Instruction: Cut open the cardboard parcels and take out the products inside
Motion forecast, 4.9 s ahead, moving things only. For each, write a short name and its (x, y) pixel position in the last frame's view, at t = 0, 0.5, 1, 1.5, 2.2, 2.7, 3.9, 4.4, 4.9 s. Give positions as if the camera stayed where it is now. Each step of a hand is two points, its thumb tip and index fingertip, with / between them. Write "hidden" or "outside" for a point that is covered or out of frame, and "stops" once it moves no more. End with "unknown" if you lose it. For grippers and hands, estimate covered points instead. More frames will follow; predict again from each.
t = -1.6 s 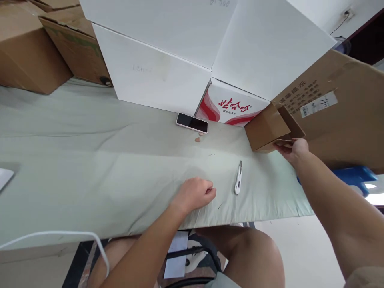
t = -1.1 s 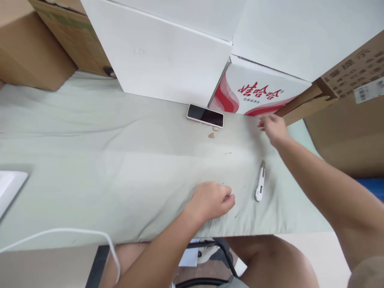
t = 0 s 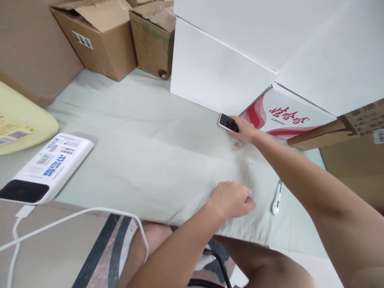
cardboard parcel with green print: (153, 40) (153, 40) (146, 35) (155, 38) (132, 70) (228, 179) (251, 188) (292, 209) (296, 214)
white utility knife: (277, 198) (277, 198) (277, 198) (277, 198) (277, 198) hidden hidden hidden outside
left hand: (248, 200)/(242, 207) (239, 201)/(233, 210) (212, 192)/(202, 199) (206, 189)/(190, 186) (178, 149)/(171, 168) (166, 158)/(173, 141) (247, 194)/(240, 168) (258, 202)/(248, 180) (266, 210)/(258, 189)
right hand: (228, 133)/(226, 119) (177, 150)/(165, 139) (142, 63)/(140, 44) (145, 50)/(150, 37) (143, 95)/(136, 67) (290, 210)/(281, 186) (275, 193)/(272, 186) unknown

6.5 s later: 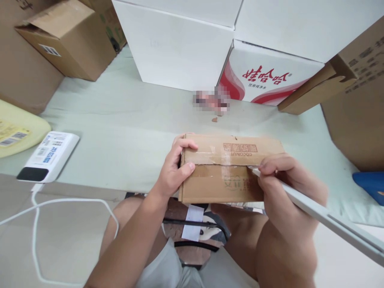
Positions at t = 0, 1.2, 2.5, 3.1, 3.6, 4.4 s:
cardboard parcel with green print: (231, 169) (240, 174) (250, 187) (242, 183) (208, 186) (225, 197)
light blue and white product box: hidden (236, 160) (236, 160) (235, 192) (237, 185) (227, 198)
left hand: (194, 164)/(195, 150) (196, 152)/(183, 142) (194, 196)/(191, 184) (196, 201)/(193, 194) (201, 197)/(197, 187) (198, 187)/(201, 186)

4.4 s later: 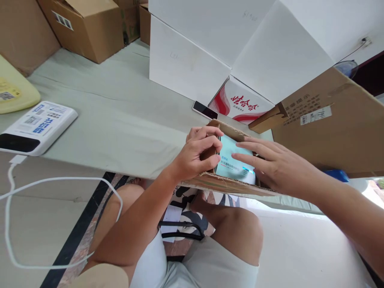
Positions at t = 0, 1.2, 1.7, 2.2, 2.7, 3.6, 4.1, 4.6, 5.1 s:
cardboard parcel with green print: (234, 160) (228, 173) (230, 173) (231, 175) (229, 177) (207, 166) (160, 98) (171, 102) (171, 102)
light blue and white product box: (235, 161) (224, 164) (232, 162) (226, 158) (223, 155) (286, 136) (265, 144) (244, 152) (230, 157)
left hand: (218, 155)/(217, 157) (199, 140)/(200, 144) (213, 158)/(212, 149) (216, 164)/(212, 150) (208, 142)/(208, 134) (167, 110)/(172, 123) (106, 97)/(105, 90) (209, 136)/(207, 143) (219, 157)/(217, 155)
right hand: (252, 166)/(232, 156) (248, 179)/(221, 162) (246, 168)/(219, 148) (241, 170)/(211, 174) (237, 176)/(204, 163) (297, 171)/(294, 103) (274, 169)/(305, 140) unknown

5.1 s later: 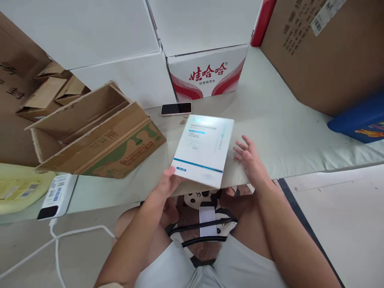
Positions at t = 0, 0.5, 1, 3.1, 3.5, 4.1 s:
cardboard parcel with green print: (99, 136) (99, 136) (99, 136) (97, 147) (166, 124) (285, 100)
light blue and white product box: (203, 150) (187, 127) (192, 126) hidden hidden (239, 71)
left hand: (174, 164)/(188, 156) (168, 161)/(168, 133) (170, 169)/(171, 142) (176, 170)/(171, 181) (183, 179)/(175, 188) (189, 174)/(182, 185)
right hand: (241, 151)/(238, 136) (209, 150)/(210, 122) (214, 165)/(220, 124) (139, 132)/(140, 129) (213, 142)/(219, 130) (329, 120)/(326, 114)

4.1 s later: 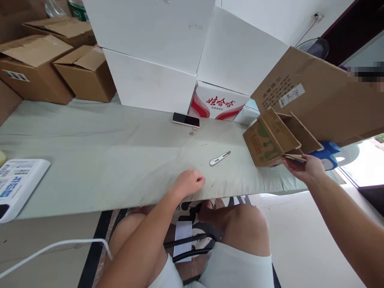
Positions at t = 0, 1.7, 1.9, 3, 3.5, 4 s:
cardboard parcel with green print: (277, 139) (251, 113) stops
white utility knife: (220, 158) (220, 158) (220, 158) (220, 158) (220, 158) (233, 147)
plain narrow cardboard parcel: (88, 73) (88, 73) (88, 73) (167, 141) (188, 154) (186, 153)
left hand: (201, 180)/(196, 189) (184, 179)/(177, 188) (174, 180)/(164, 189) (103, 165)/(105, 166) (167, 158)/(157, 138) (175, 156)/(164, 139)
right hand: (296, 157)/(295, 153) (138, 123)/(142, 124) (99, 114)/(101, 107) (181, 147)/(179, 132) (222, 154)/(217, 147) (237, 150)/(233, 147)

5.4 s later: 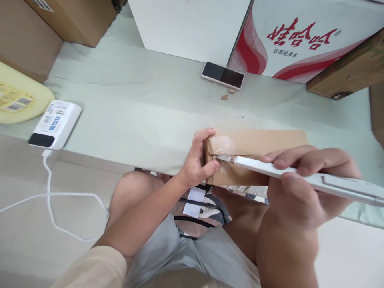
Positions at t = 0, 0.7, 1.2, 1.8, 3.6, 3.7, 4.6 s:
white utility knife: (303, 177) (317, 177) (371, 161) (283, 142) hidden hidden hidden
plain narrow cardboard parcel: (255, 156) (257, 158) (266, 164) (213, 128) (228, 151) (228, 154) (199, 171)
yellow product box: hidden hidden hidden hidden (216, 159) (216, 159) (219, 140)
left hand: (217, 165)/(216, 133) (216, 167)/(214, 131) (220, 158)/(215, 138) (164, 103)/(161, 102) (160, 134)/(152, 134) (162, 135)/(154, 135) (162, 124)/(161, 128)
right hand: (279, 168)/(297, 182) (290, 165)/(311, 181) outside/(353, 158) (270, 146)/(284, 136) (262, 187)/(252, 175) unknown

